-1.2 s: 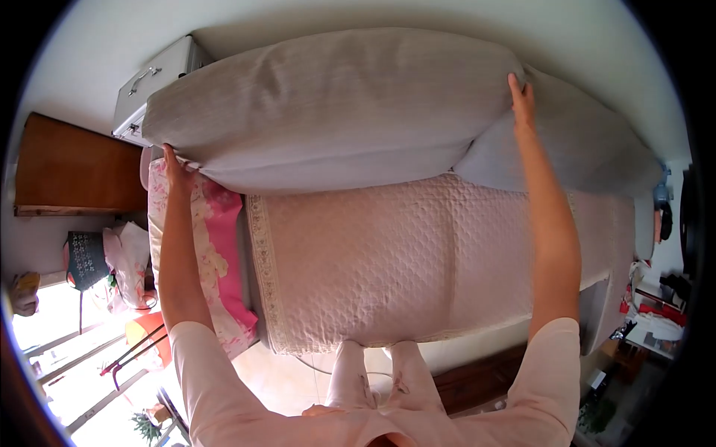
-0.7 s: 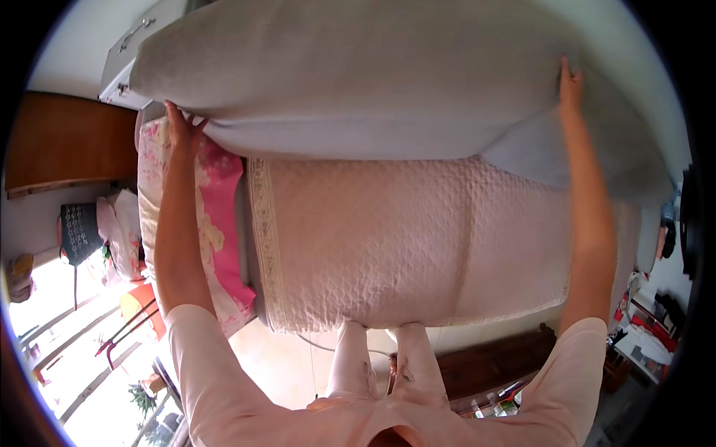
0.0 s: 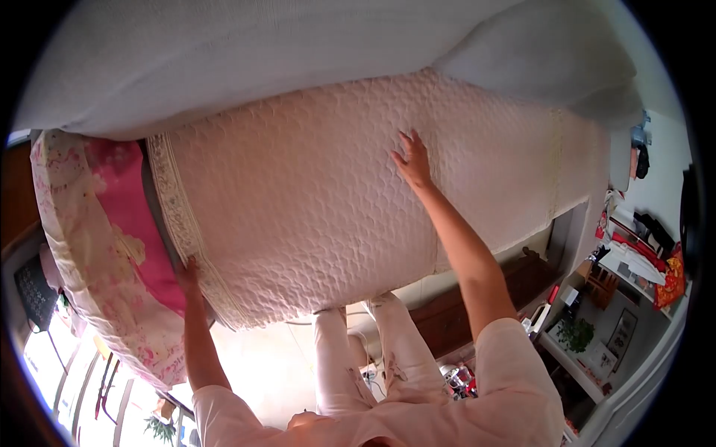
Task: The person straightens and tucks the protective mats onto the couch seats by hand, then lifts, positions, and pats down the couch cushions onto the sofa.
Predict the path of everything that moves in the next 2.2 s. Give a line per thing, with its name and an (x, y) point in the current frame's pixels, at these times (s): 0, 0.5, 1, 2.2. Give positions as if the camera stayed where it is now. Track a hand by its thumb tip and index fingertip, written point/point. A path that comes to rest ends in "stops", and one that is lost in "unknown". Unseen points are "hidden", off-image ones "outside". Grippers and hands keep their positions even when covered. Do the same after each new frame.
pink quilted seat mat: (352, 196) (370, 195) stops
left hand: (193, 256)/(192, 256) (226, 315)/(219, 310) (271, 388)/(268, 386) (323, 441)/(328, 438)
right hand: (390, 156)/(397, 137) (337, 299)/(331, 285) (391, 370)/(388, 365) (380, 365)/(382, 363)

